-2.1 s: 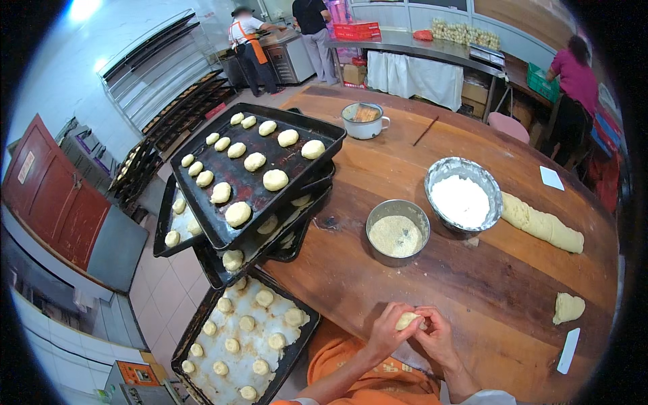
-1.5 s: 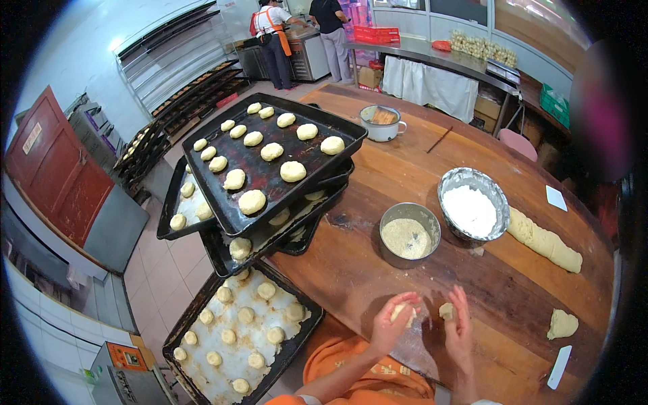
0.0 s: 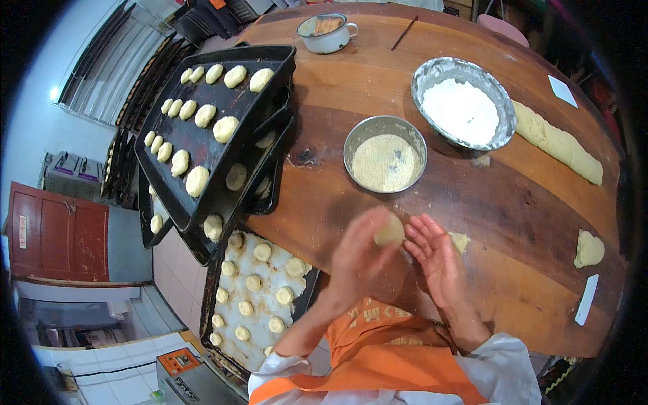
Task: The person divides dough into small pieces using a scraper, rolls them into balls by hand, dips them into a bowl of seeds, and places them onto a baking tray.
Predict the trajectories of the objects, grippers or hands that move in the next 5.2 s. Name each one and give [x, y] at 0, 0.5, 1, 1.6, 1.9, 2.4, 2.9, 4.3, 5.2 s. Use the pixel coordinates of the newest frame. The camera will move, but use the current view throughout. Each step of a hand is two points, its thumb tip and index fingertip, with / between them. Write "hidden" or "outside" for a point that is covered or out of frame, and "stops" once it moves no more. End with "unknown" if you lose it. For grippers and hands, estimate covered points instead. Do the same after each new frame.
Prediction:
white plastic dough scraper: [586, 300] [586, 300] [586, 300] [586, 300] [586, 300] [586, 300] [586, 300] [602, 294] [590, 258]
round dough ball: [389, 230] [388, 161] [381, 228] [338, 284] [257, 321] [243, 343] hidden [239, 365] [239, 365]
left hand: [394, 247]/[391, 218] [391, 171]/[391, 154] [373, 204]/[390, 195] [346, 257]/[369, 244] [269, 308]/[263, 302] [239, 347]/[235, 346] [303, 295]/[300, 285] [372, 255]/[365, 239] [370, 253]/[365, 240]
right hand: [447, 233]/[422, 217] [464, 237]/[447, 230] [438, 260]/[438, 263] [359, 283]/[367, 290] [395, 235]/[383, 232] [438, 240]/[432, 230] [450, 254]/[454, 242] [600, 286]/[606, 277] [592, 252]/[591, 243]

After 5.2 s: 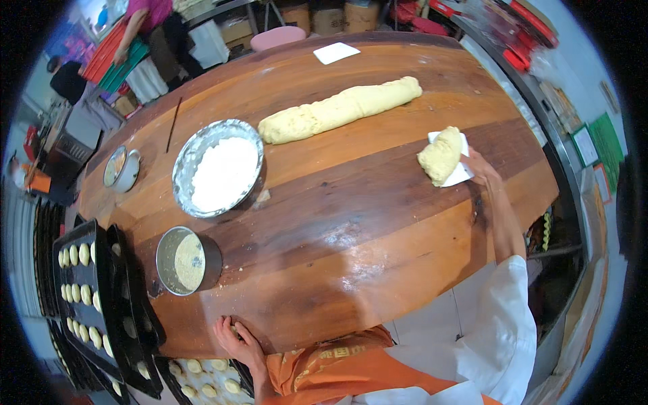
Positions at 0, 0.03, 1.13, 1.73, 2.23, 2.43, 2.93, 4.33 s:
white plastic dough scraper: [455, 162] [454, 167] [384, 171] [363, 166] [370, 166] stops
short thick piece of dough: [440, 155] [440, 157] [285, 282] [300, 267] [291, 303] [283, 263] [281, 301] [292, 302]
left hand: [239, 326]/[229, 320] [238, 326]/[228, 320] [237, 329]/[229, 320] [265, 260]/[257, 244] [294, 326]/[279, 308] [269, 262]/[256, 241] [313, 322]/[293, 296] [307, 311]/[289, 289]
right hand: [453, 155]/[448, 148] [449, 157]/[444, 150] [382, 167]/[382, 156] [335, 209]/[327, 189] [307, 324]/[290, 303] [278, 258]/[273, 234] [313, 313]/[300, 293] [307, 314]/[294, 291]

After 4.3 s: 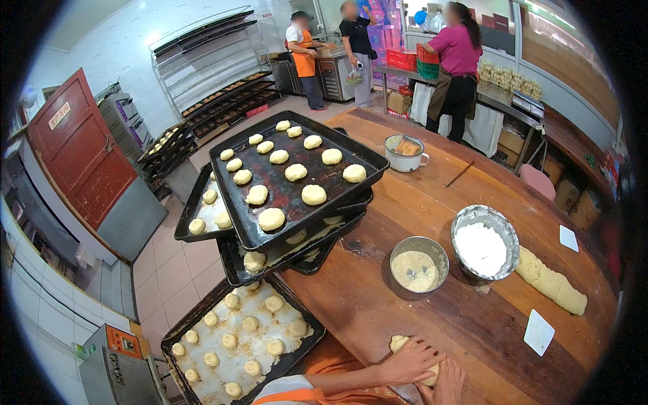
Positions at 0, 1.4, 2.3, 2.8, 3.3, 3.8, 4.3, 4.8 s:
short thick piece of dough: [416, 360] [425, 368] [430, 359] [435, 357] [437, 359] [439, 352] [419, 372] [427, 373]
left hand: [429, 375]/[442, 352] [412, 374]/[433, 355] [413, 364]/[436, 350] [413, 343]/[418, 321] [447, 354]/[454, 340] [453, 341]/[457, 324] [398, 359]/[404, 340] [404, 359]/[401, 342]
right hand: [425, 377]/[439, 356] [422, 382]/[439, 359] [432, 376]/[448, 350] [429, 374]/[449, 347] [457, 353]/[469, 335] [462, 342]/[479, 325] [419, 390]/[437, 367] [395, 369]/[416, 339]

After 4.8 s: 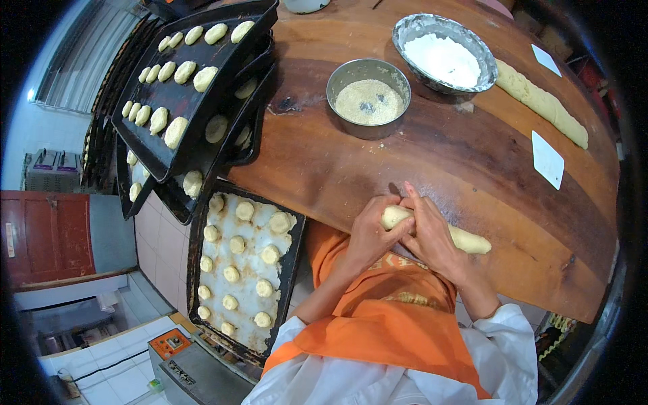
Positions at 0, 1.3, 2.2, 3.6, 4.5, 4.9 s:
short thick piece of dough: [437, 230] [409, 225] stops
round dough ball: hidden [417, 207] hidden [310, 207] [270, 343] [257, 346]
left hand: [402, 217]/[390, 196] [428, 202]/[430, 164] [375, 98]/[364, 85] [313, 185]/[333, 173] [260, 350]/[250, 348] [259, 357]/[257, 358]
right hand: [397, 233]/[407, 188] [440, 179]/[427, 138] [470, 174]/[457, 160] [343, 206]/[352, 206] [313, 227]/[316, 224] [308, 202]/[312, 185]

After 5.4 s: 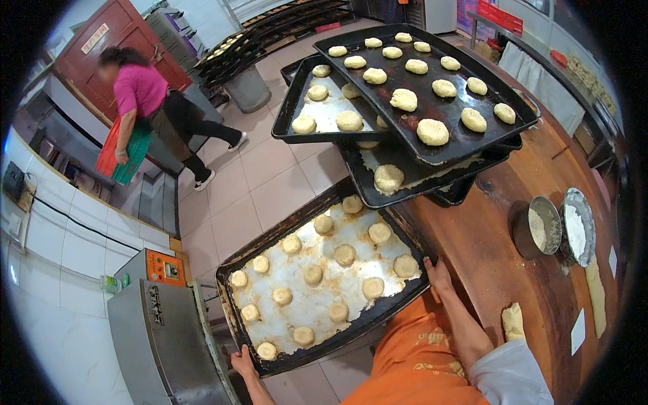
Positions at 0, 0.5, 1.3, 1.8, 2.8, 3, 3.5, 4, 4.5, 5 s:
black baking tray with worn silver center: [322, 275] [305, 322] [431, 130] [411, 70] stops
short thick piece of dough: [513, 324] [513, 324] [513, 324] [513, 324] [518, 305] [519, 305] [521, 312] [517, 296] [529, 310] [529, 310]
round dough ball: [250, 313] [227, 377] [315, 141] [334, 64] stops
round dough ball: [266, 350] [277, 322] [320, 210] [340, 90] stops
round dough ball: hidden hidden hidden hidden hidden hidden hidden [504, 275] [525, 309] [537, 303]
left hand: [244, 348]/[239, 357] outside [264, 192]/[268, 195] [361, 178]/[334, 156] [491, 321]/[512, 302] [498, 285]/[502, 265] [511, 296]/[508, 286] [512, 275]/[512, 269] [531, 296]/[536, 270] [542, 299]/[547, 276]
right hand: [425, 260]/[433, 250] [412, 288]/[418, 284] [570, 160]/[568, 162] [575, 159]/[566, 146] [510, 345]/[528, 324] [511, 312]/[528, 291] [502, 310]/[523, 282] [509, 310]/[516, 278] [534, 301]/[539, 272] [554, 288]/[542, 264]

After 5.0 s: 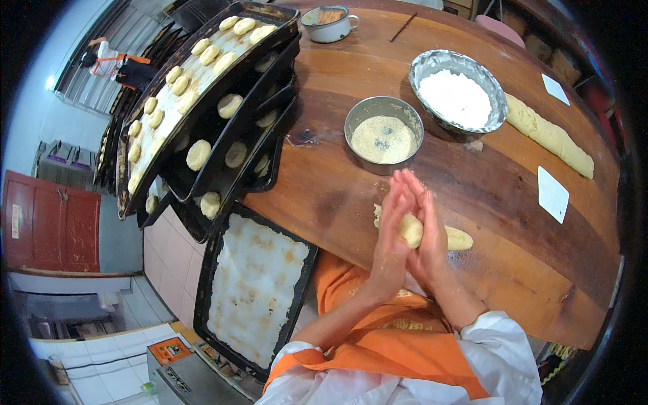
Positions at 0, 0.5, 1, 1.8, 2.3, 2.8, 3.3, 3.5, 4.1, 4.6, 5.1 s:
metal bowl of sesame seeds: [384, 135] [385, 135] [391, 151] [391, 151] [391, 151] [391, 151] [391, 151] [388, 149] [354, 158] [347, 152] [347, 152]
short thick piece of dough: [446, 237] [446, 237] [446, 237] [446, 237] [446, 237] [446, 237] [446, 237] [446, 237] [446, 237] [405, 227] [423, 230]
round dough ball: [410, 231] [344, 208] [414, 153] [378, 200] [315, 233] hidden hidden hidden [233, 226] stops
left hand: [403, 229]/[403, 194] [346, 208]/[335, 189] [416, 164]/[415, 144] [357, 176]/[381, 173] [310, 218]/[338, 207] [254, 230]/[249, 227] [246, 229]/[236, 224] [254, 241]/[249, 237] [284, 258]/[282, 251] [385, 223]/[382, 202] [418, 233]/[404, 207]
right hand: [431, 198]/[404, 176] [410, 180]/[402, 169] [452, 201]/[449, 187] [402, 242]/[418, 240] [330, 250]/[343, 250] [391, 208]/[401, 208] [446, 176]/[455, 161] [417, 164]/[429, 143] [389, 163]/[397, 144] [403, 237]/[405, 199] [411, 244]/[409, 203]

